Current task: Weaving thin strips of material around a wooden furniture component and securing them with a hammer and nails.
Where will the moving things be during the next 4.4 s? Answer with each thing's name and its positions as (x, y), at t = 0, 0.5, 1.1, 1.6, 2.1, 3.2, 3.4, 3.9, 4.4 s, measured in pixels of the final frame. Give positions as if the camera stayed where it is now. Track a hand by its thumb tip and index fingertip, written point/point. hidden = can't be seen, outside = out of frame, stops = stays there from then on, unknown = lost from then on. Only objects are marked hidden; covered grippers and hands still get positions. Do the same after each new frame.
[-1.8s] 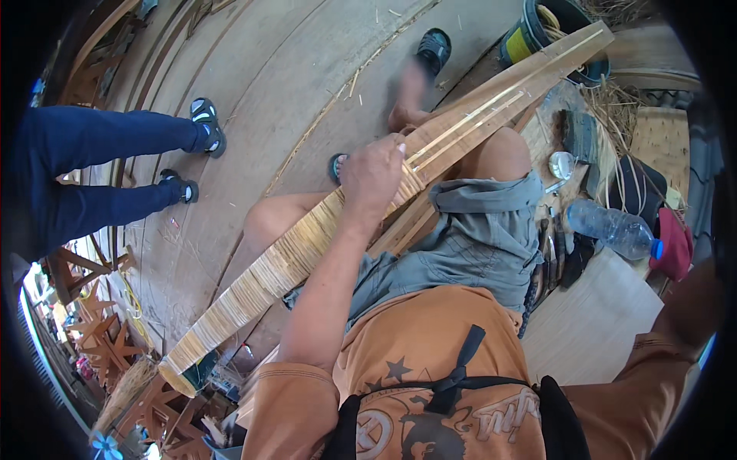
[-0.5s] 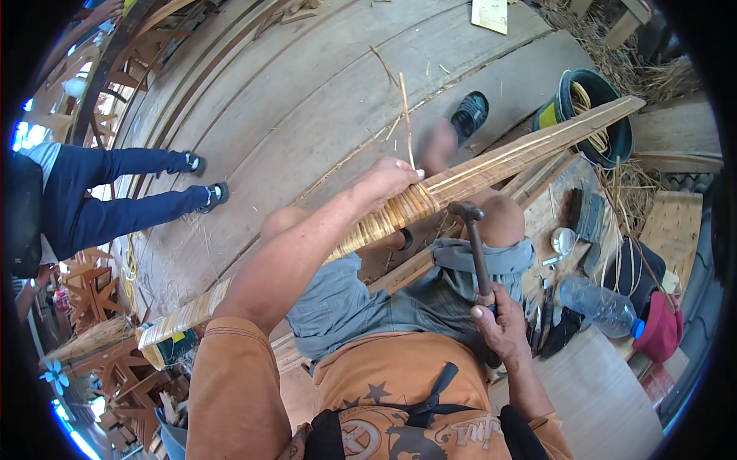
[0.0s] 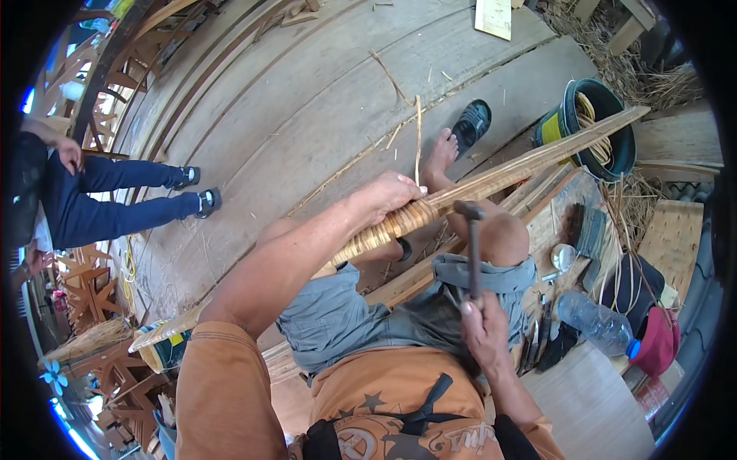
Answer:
long wooden furniture piece, partly wrapped: (409, 217) (421, 239) (429, 237) (432, 239) (431, 237) (404, 242) (400, 231) (395, 238) (393, 245)
thin weaving strip: (418, 140) (428, 147) (442, 126) (444, 132) (441, 141) (408, 143) (401, 131) (385, 144) (422, 136)
hammer: (474, 262) (514, 293) (514, 284) (520, 286) (512, 291) (516, 346) (519, 340) (516, 363) (516, 363)
left hand: (427, 189)/(422, 196) (437, 197)/(428, 212) (453, 188)/(440, 195) (453, 190)/(442, 198) (451, 191)/(438, 200) (419, 205)/(402, 213) (412, 197)/(400, 206) (403, 204)/(392, 196) (402, 209)/(398, 220)
right hand: (463, 304)/(468, 302) (496, 329)/(496, 327) (501, 328)/(509, 316) (498, 334)/(510, 317) (504, 323)/(511, 317) (505, 359)/(509, 361) (505, 360)/(510, 361) (469, 287)/(469, 274) (413, 256)/(410, 244)

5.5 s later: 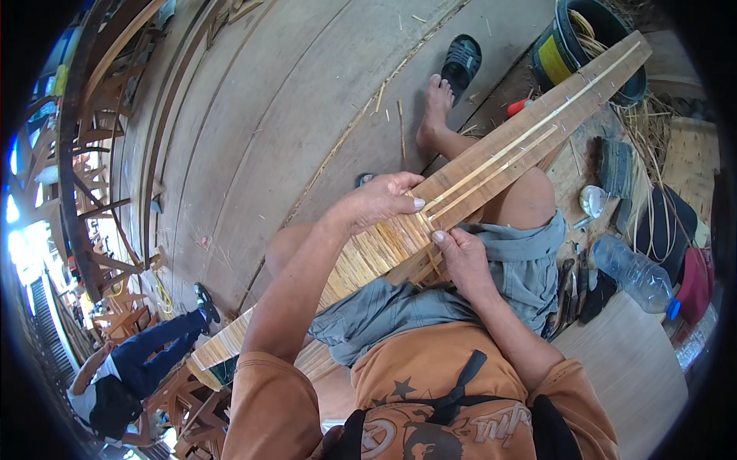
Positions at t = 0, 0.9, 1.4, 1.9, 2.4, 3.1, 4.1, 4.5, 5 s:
long wooden furniture piece, partly wrapped: (409, 230) (413, 226) (418, 218) (408, 218) (405, 218) (405, 218) (414, 217) (416, 216) (407, 216)
thin weaving strip: (433, 236) (444, 220) (437, 109) (385, 147) (335, 101) (358, 124) (354, 124) (353, 122) (354, 129)
small glue applicator stick: hidden hidden hidden hidden (594, 208) (591, 208) (514, 199) (484, 200) (513, 204)
left hand: (426, 203)/(431, 190) (409, 187)/(409, 180) (423, 178)/(416, 182) (410, 178)/(410, 182) (406, 182)/(408, 184) (405, 181)/(407, 182) (415, 179)/(416, 182) (418, 178)/(419, 183) (407, 180)/(407, 184)
right hand: (437, 234)/(438, 246) (391, 165)/(394, 177) unknown

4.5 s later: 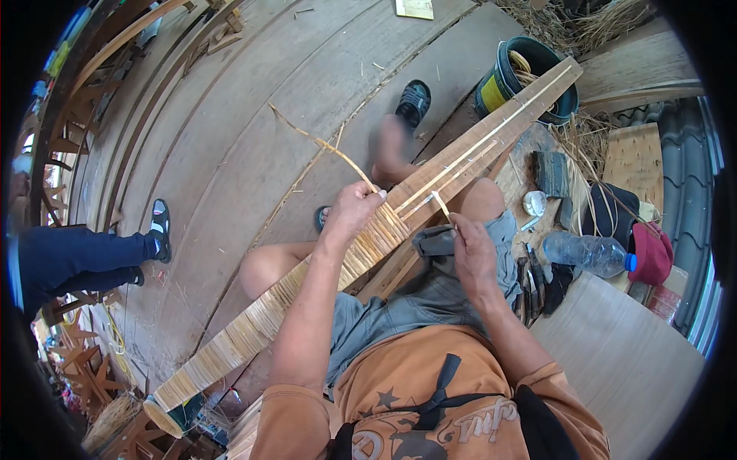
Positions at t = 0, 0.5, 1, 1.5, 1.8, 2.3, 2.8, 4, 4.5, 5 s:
thin weaving strip: (328, 146) (329, 152) (335, 149) (338, 150) (329, 145) (329, 146) (333, 147) (335, 186) (406, 241) (409, 242)
small glue applicator stick: (442, 207) (467, 207) (535, 209) (537, 209) (433, 200) (419, 210) (425, 216) hidden hidden hidden
left hand: (384, 194)/(384, 200) (374, 197)/(374, 201) (374, 195)/(375, 199) (380, 194)/(379, 200) (383, 193)/(383, 199) (379, 191)/(379, 202) (375, 191)/(376, 200) (393, 217)/(381, 210) stops
right hand: (456, 235)/(451, 219) (484, 240)/(480, 224) (540, 217)/(538, 212) (537, 224)/(535, 213) (452, 227)/(444, 213) (442, 233)/(433, 219) (445, 243)/(437, 229) (397, 238)/(394, 230) (414, 240)/(410, 246) (415, 250)/(412, 261)

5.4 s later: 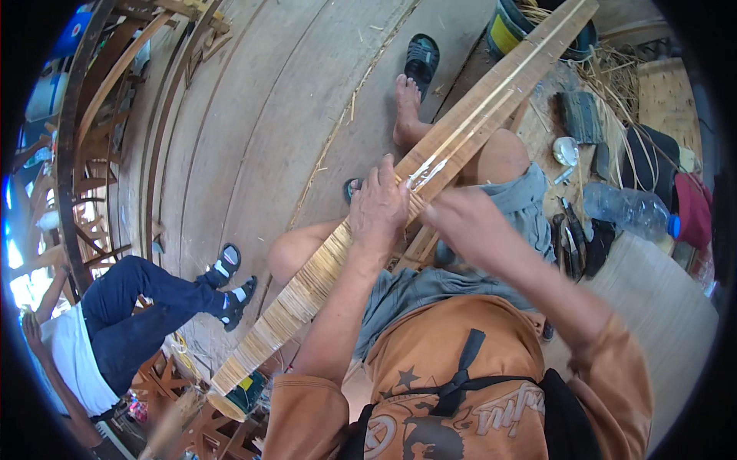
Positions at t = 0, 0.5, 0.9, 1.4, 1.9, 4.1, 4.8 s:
long wooden furniture piece, partly wrapped: (401, 204) (411, 195) (403, 204) (403, 205) (402, 202) (415, 189) (403, 201)
thin weaving strip: (419, 201) (476, 198) (385, 151) (416, 195) (420, 199) (424, 211) (341, 90)
left hand: (405, 188)/(389, 166) (402, 160)/(396, 163) (399, 164)/(392, 176) (399, 169)/(401, 180) (404, 166)/(409, 179) (401, 186)/(395, 162) (395, 163)/(390, 174)
right hand: (421, 219)/(431, 230) (418, 144)/(412, 157) (608, 81)/(508, 124) (425, 200)/(418, 185) (429, 206)/(419, 207) (370, 153)/(382, 160) (440, 209)/(433, 209)

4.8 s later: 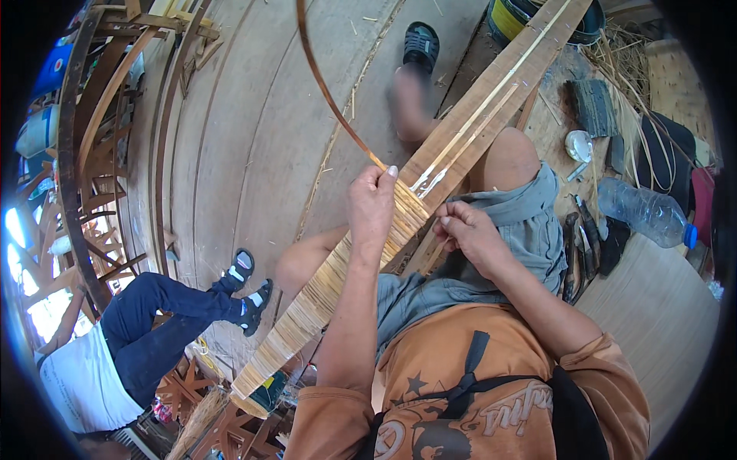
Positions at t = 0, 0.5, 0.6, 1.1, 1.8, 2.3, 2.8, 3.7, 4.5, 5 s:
thin weaving strip: (328, 98) (419, 200) (422, 204) (421, 206) (459, 227) (424, 203) (353, 124) (359, 128) (410, 169) (397, 151)
left hand: (392, 171)/(388, 181) (397, 168)/(404, 180) (398, 168)/(406, 180) (405, 175)/(411, 181) (402, 179)/(395, 166) (408, 189)/(393, 167) (392, 165)/(391, 176) (392, 163)/(396, 175) (435, 197)/(427, 195) (415, 180)/(410, 176)
right hand: (442, 216)/(435, 216) (430, 213)/(426, 203) (432, 214)/(424, 212) (429, 213)/(432, 222) (483, 247)/(476, 259) (390, 162)/(400, 185) (460, 198)/(453, 209) (430, 200)/(428, 215) (415, 185)/(404, 191) (431, 237)/(427, 246)

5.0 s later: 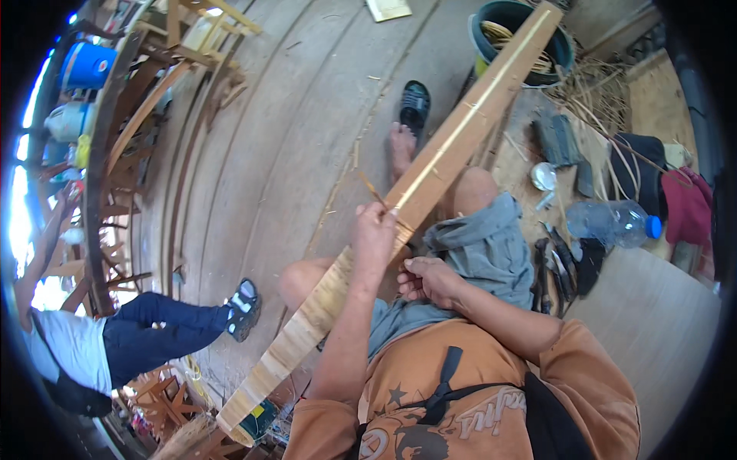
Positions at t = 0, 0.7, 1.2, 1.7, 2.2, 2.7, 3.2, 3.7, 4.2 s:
thin weaving strip: (374, 191) (364, 194) (372, 188) (365, 190) (352, 189) (354, 189) (355, 188) (391, 221) (393, 220)
hammer: (541, 279) (543, 289) (459, 262) (425, 241) (539, 262) (540, 311) stops
left hand: (388, 213)/(386, 211) (384, 208)/(378, 207) (384, 201)/(378, 205) (379, 198)/(376, 201) (373, 202)/(370, 209) (372, 202)/(369, 210) (374, 202)/(361, 201) (379, 205)/(375, 206) (376, 210)/(375, 205)
right hand: (405, 263)/(402, 272) (544, 276)/(546, 267) (469, 286)/(468, 285) (442, 266)/(452, 267) (530, 278)/(537, 284) (531, 214)/(532, 211) (534, 212)/(536, 208) (530, 212)/(533, 212) (504, 194)/(501, 192)

